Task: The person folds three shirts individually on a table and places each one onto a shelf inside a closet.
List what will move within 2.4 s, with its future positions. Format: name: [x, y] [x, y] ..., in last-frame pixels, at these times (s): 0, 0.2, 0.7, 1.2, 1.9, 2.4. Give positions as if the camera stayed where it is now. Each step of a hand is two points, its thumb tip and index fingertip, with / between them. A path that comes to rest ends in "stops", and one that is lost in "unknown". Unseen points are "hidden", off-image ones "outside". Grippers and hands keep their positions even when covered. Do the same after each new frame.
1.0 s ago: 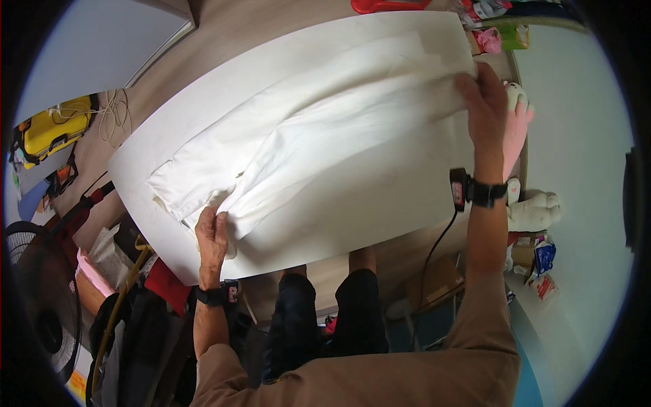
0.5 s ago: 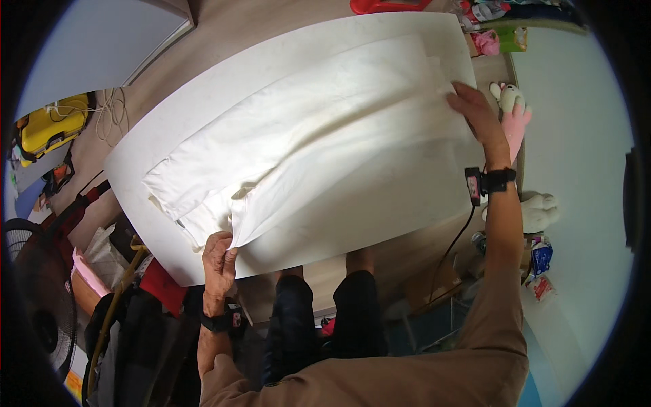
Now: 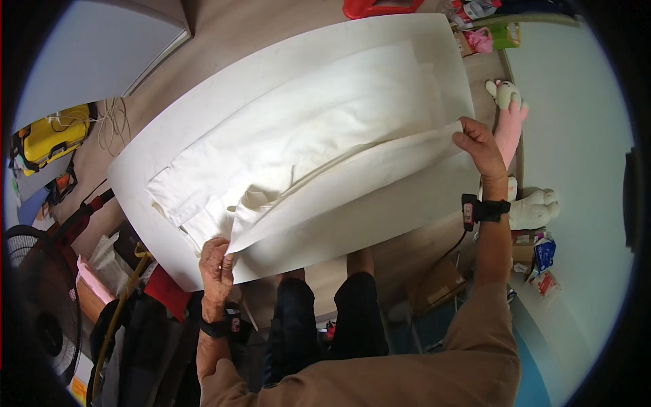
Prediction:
white trousers: [310, 140] [308, 136] [293, 141] [294, 136] [294, 129] [294, 129]
left hand: [234, 252]/[231, 248] [209, 224]/[208, 219] [224, 200]/[210, 192] [238, 176]/[233, 171] [288, 164]/[270, 135] [283, 155]/[262, 125]
right hand: [450, 135]/[463, 141] [435, 98]/[437, 101] [434, 90]/[434, 90] [420, 70]/[422, 71] [323, 173]/[315, 137] [321, 172]/[318, 146]

